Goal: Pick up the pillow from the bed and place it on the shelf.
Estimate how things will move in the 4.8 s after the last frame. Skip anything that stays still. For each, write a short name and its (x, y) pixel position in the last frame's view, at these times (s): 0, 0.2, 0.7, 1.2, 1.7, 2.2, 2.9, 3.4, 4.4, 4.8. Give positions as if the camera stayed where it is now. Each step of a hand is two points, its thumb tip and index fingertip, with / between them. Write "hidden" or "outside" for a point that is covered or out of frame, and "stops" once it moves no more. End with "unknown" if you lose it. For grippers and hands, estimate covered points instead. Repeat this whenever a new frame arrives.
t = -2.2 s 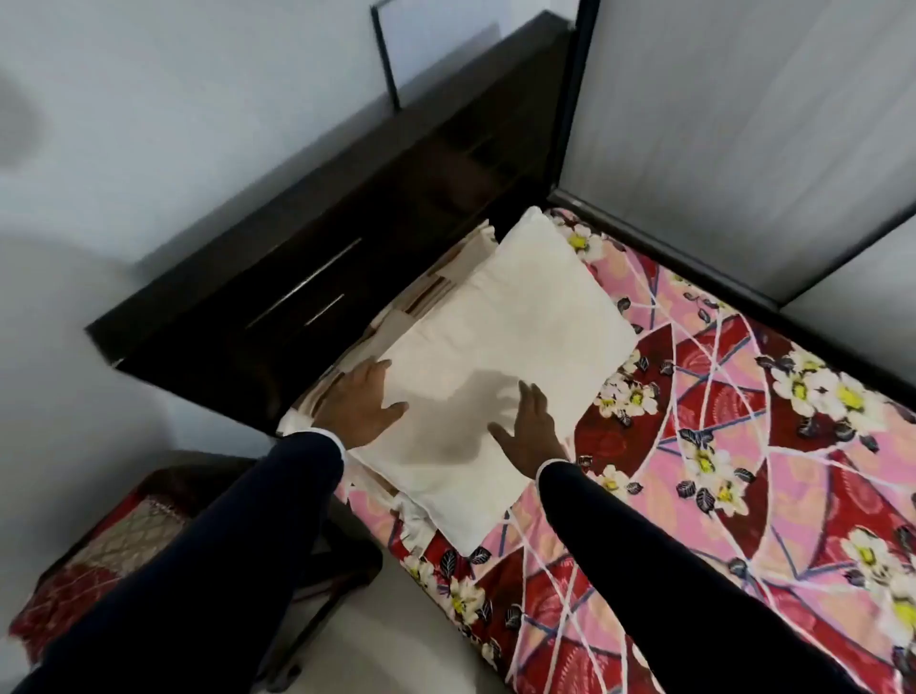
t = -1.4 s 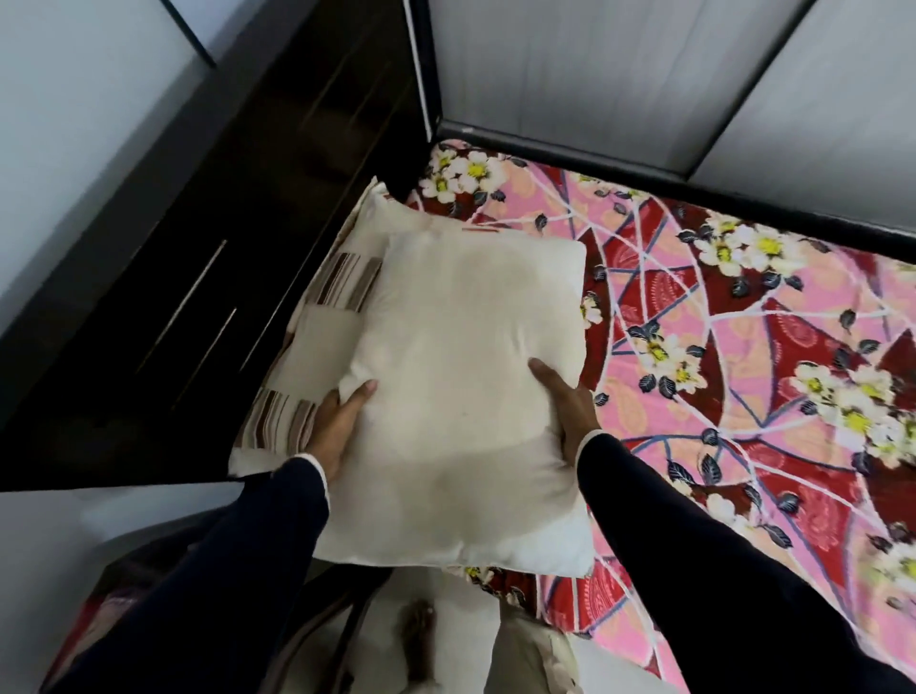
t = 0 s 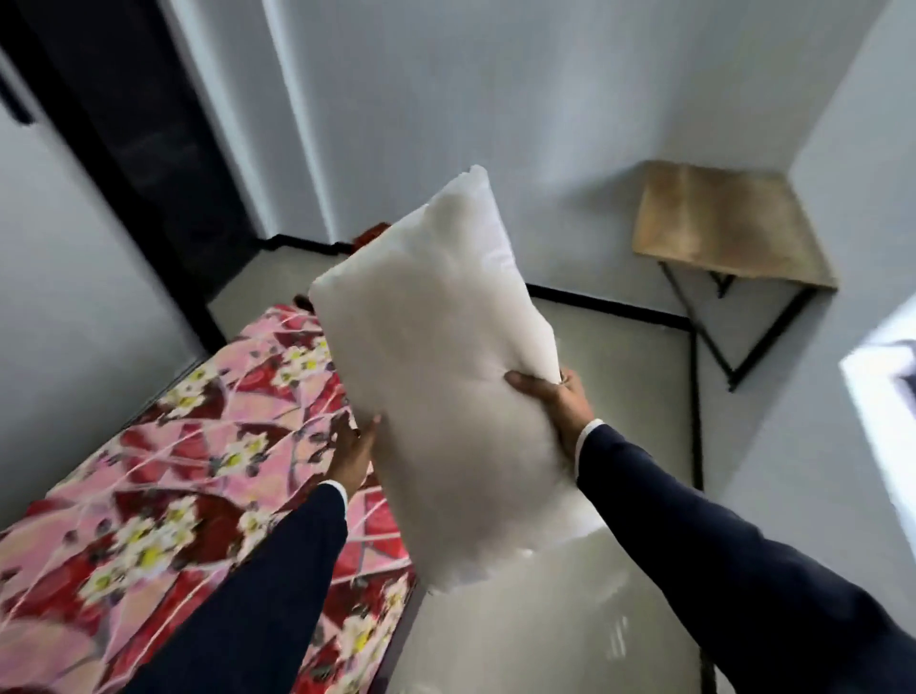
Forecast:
plain white pillow: (449, 386) (520, 319) (648, 226) (728, 194) stops
left hand: (380, 418)/(362, 417) (447, 333)/(435, 348) (586, 206)/(575, 222) (683, 175)/(665, 182) (695, 193)/(691, 182) (683, 182)/(681, 169) (499, 289)/(470, 273) (302, 690)/outside outside outside
right hand: (506, 387)/(509, 379) (576, 316)/(578, 311) (715, 193)/(718, 198) (795, 143)/(801, 150) (743, 189)/(757, 184) (726, 172)/(739, 163) (524, 261)/(501, 239) (320, 548)/(251, 545) outside outside

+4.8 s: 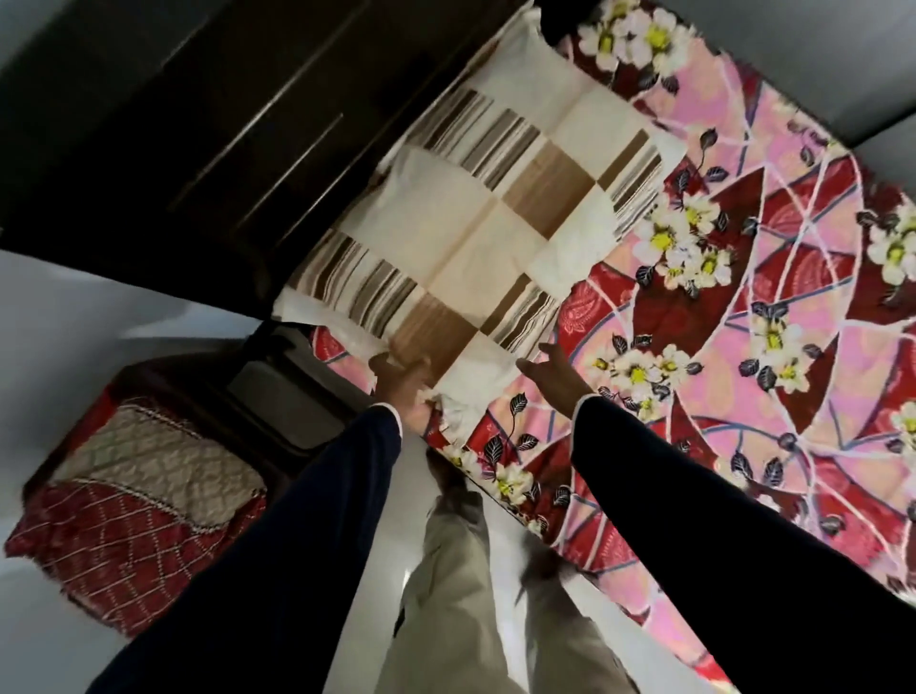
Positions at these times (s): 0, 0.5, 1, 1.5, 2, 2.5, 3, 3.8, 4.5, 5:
brown and cream patterned pillow: (472, 236) (484, 242) (592, 370) outside outside hidden hidden outside hidden hidden
left hand: (433, 364)/(411, 365) (454, 351)/(457, 331) (431, 317)/(443, 345) (816, 670)/(795, 688) outside unknown
right hand: (514, 363)/(539, 349) (562, 277)/(526, 295) (654, 379)/(672, 350) outside outside unknown

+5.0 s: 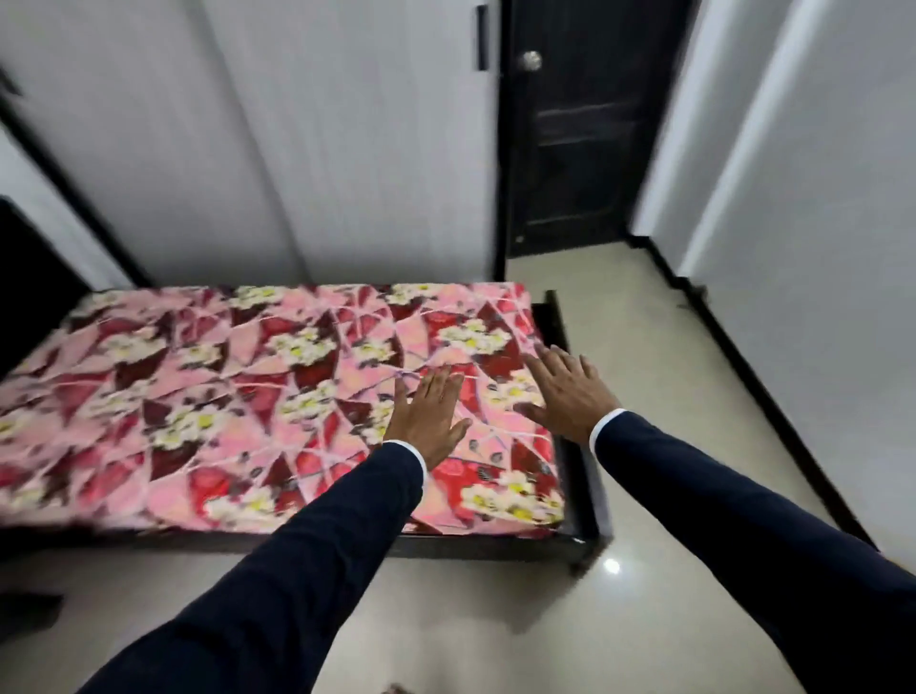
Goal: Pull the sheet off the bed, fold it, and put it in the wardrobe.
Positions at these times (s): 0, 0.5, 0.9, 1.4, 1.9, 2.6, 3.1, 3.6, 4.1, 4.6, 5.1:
pink and red floral bedsheet: (279, 401) (279, 401) (279, 401) (279, 401) (279, 401) (279, 401) outside outside (16, 369) (77, 350) (99, 336)
left hand: (468, 417)/(456, 373) (46, 470)/(9, 444) outside outside outside outside outside outside outside (12, 392)/(17, 389) (43, 369)/(56, 366)
right hand: (513, 405)/(523, 353) (123, 433)/(109, 391) outside outside outside outside outside outside outside (4, 423)/(15, 423) (53, 348)/(68, 348)

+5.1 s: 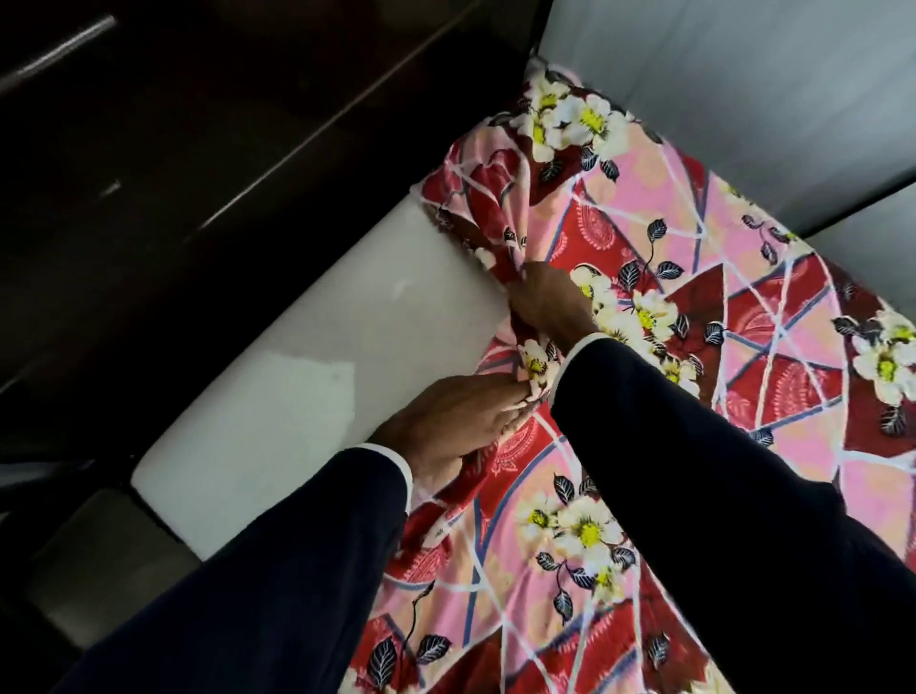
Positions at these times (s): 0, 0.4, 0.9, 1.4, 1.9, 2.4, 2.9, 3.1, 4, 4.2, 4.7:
pink and red floral bedsheet: (673, 386) (706, 389) (728, 417) (668, 448) (647, 573) outside outside outside outside outside outside
left hand: (516, 402)/(527, 387) (537, 299)/(515, 282) (580, 388)/(580, 398) (439, 464)/(414, 415) outside outside outside outside outside outside outside
right hand: (507, 280)/(520, 280) (586, 428)/(576, 449) (567, 459)/(567, 457) (491, 473)/(492, 512) outside/(367, 682) outside outside outside outside outside outside

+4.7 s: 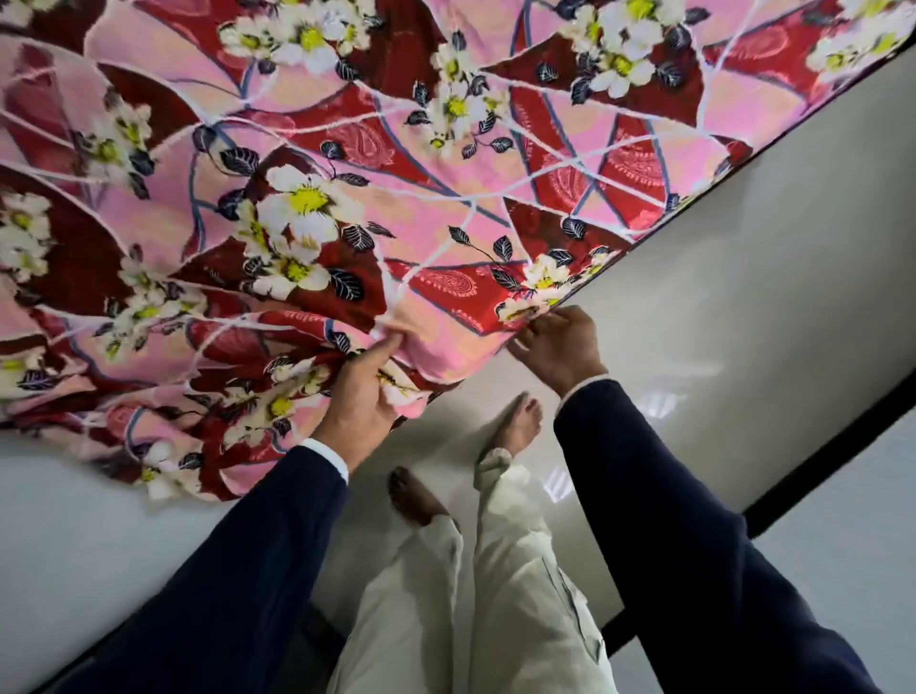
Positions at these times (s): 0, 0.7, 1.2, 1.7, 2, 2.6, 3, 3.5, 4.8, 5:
pink and red floral bedsheet: (351, 200) (460, 133) (528, 75) outside outside outside outside outside outside outside
left hand: (402, 334)/(422, 327) (617, 241)/(613, 239) (671, 168)/(649, 204) (724, 131)/(758, 113) (839, 50)/(789, 94) outside outside outside outside outside
right hand: (540, 312)/(530, 314) (594, 282)/(585, 286) (699, 134)/(668, 163) (832, 72)/(781, 104) (848, 6)/(822, 30) outside outside outside outside outside

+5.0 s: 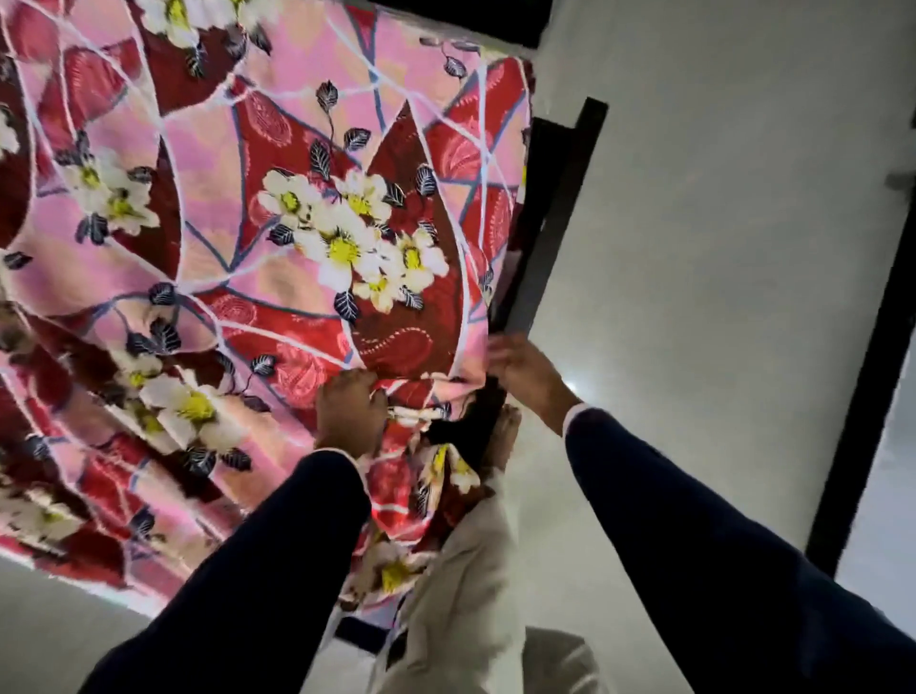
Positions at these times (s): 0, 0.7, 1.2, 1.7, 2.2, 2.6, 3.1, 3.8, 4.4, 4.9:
pink and red floral bedsheet: (250, 279) (269, 276) (289, 168) (232, 194) (220, 114) outside (169, 21) (40, 1) outside outside
left hand: (377, 392)/(375, 393) (407, 346)/(399, 334) (499, 91)/(501, 125) (465, 100)/(475, 122) outside/(391, 31) outside outside outside outside outside
right hand: (489, 367)/(484, 356) (476, 224)/(484, 224) (559, 121)/(583, 110) (486, 84)/(486, 94) (517, 39)/(530, 11) outside outside outside outside outside

